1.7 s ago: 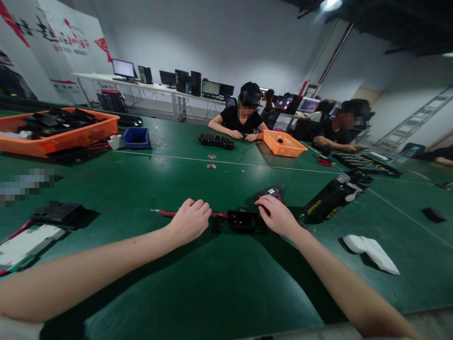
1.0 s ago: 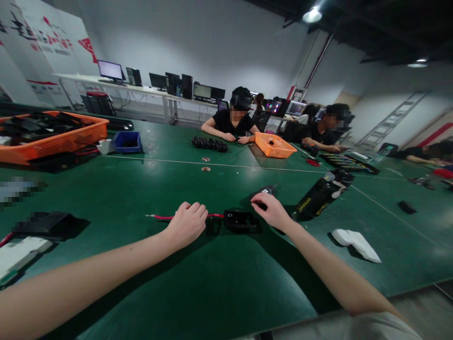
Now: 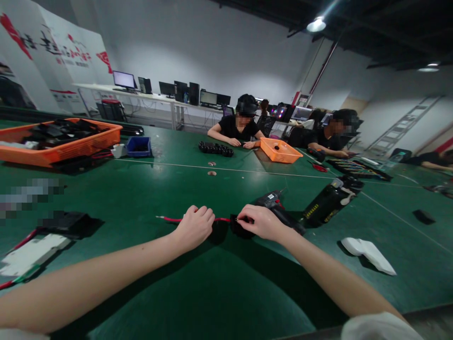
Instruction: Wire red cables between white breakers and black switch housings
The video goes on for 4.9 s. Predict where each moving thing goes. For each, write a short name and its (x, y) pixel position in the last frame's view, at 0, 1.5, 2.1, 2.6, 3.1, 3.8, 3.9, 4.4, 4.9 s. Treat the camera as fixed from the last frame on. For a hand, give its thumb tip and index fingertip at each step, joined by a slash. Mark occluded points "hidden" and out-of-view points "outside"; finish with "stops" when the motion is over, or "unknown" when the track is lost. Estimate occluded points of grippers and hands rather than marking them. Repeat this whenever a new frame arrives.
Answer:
black and red cordless drill: (276, 205) (276, 205) (276, 205) (276, 205) (276, 203) (276, 204) (276, 204) (286, 193) (282, 197)
right hand: (240, 221)/(239, 221) (237, 233)/(233, 215) (236, 232)/(232, 215) (235, 232)/(233, 215) (276, 209)/(282, 205) (272, 211)/(282, 211) (272, 211)/(282, 211) (280, 194)/(274, 199) unknown

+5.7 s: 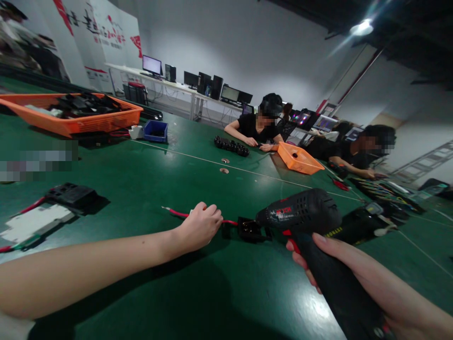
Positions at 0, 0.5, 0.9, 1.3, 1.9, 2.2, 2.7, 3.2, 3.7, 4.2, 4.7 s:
black and red cordless drill: (310, 230) (308, 228) (309, 227) (307, 226) (308, 225) (307, 226) (308, 226) (309, 224) (319, 229) (293, 211) (293, 217)
right hand: (303, 231)/(292, 248) (303, 230)/(294, 249) (304, 230)/(294, 247) (302, 228)/(290, 244) (303, 227)/(289, 243) (303, 227)/(289, 244) (302, 226)/(290, 246) (304, 224)/(290, 241) (317, 228)/(300, 245) (287, 217)/(295, 222) (289, 225)/(297, 218)

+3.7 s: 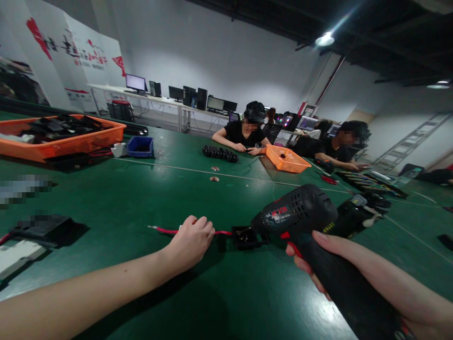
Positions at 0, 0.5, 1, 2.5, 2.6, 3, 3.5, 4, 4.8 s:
black and red cordless drill: (306, 230) (283, 212) (283, 218) (287, 225) stops
left hand: (206, 239)/(206, 235) (210, 237)/(208, 234) (209, 238)/(208, 233) (213, 236)/(215, 228) (215, 238)/(218, 229) (221, 283)/(209, 281) (222, 274)/(208, 277) stops
right hand: (304, 229)/(292, 248) (279, 219)/(288, 223) (283, 226)/(290, 218) (260, 244)/(254, 224) (263, 241)/(255, 223) (264, 239)/(254, 223) (258, 249)/(251, 228) (254, 258)/(250, 228) (255, 257)/(250, 228)

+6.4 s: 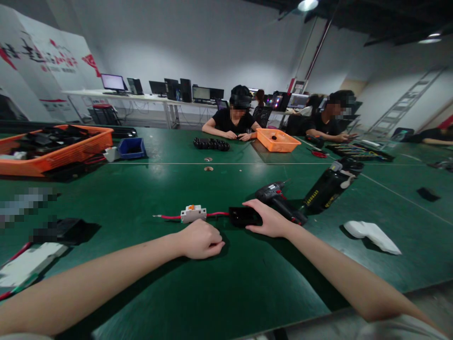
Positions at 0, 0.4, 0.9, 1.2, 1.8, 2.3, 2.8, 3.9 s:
black switch housing: (244, 216) (244, 215) (242, 211) (242, 211) (242, 211) (242, 210) (240, 205) (163, 182)
white breaker with red cables attached: (193, 214) (193, 214) (193, 214) (188, 212) (186, 211) (186, 211) (186, 211) (131, 222)
left hand: (223, 245)/(210, 249) (223, 244)/(211, 248) (222, 246)/(213, 248) (226, 227)/(227, 224) (218, 216)/(232, 211) (221, 215)/(231, 211) (221, 212)/(227, 207) (159, 190)/(150, 194)
right hand: (249, 227)/(243, 206) (248, 226)/(242, 205) (247, 227)/(245, 197) (244, 244)/(232, 233) (234, 254)/(222, 247) (232, 252)/(220, 236) (231, 251)/(220, 234) (231, 247)/(219, 231)

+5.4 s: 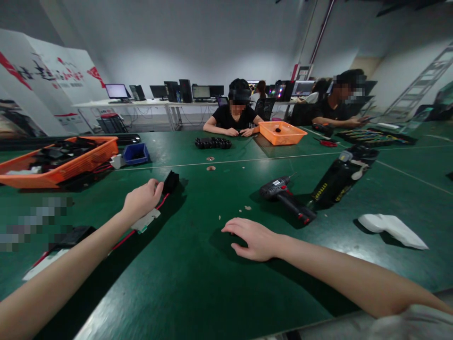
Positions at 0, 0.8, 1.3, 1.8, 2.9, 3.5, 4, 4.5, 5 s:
black switch housing: (171, 182) (167, 177) (172, 175) (175, 175) (170, 177) (177, 179) (178, 179) (180, 185) hidden
black switch housing: (72, 237) (72, 237) (63, 241) hidden (75, 234) (74, 233) (74, 231) (76, 229) (166, 203)
left hand: (164, 184)/(159, 184) (172, 189)/(174, 178) (174, 189)/(178, 178) (174, 189)/(180, 178) (170, 186)/(164, 176) (172, 189)/(174, 174) (172, 189)/(175, 175) (182, 188)/(180, 176) unknown
right hand: (234, 246)/(222, 232) (231, 246)/(220, 234) (77, 242)/(76, 238) unknown

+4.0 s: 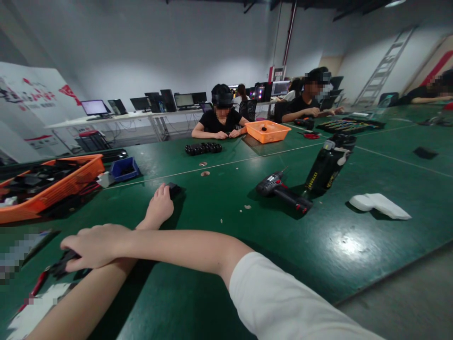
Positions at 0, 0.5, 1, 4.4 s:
black switch housing: (173, 190) (176, 195) hidden (144, 212)
black switch housing: (64, 263) (67, 260) (164, 216) (224, 202)
left hand: (168, 201)/(169, 186) (179, 198)/(175, 186) unknown
right hand: (46, 273)/(66, 254) (43, 275)/(65, 254) (166, 226)/(151, 219) unknown

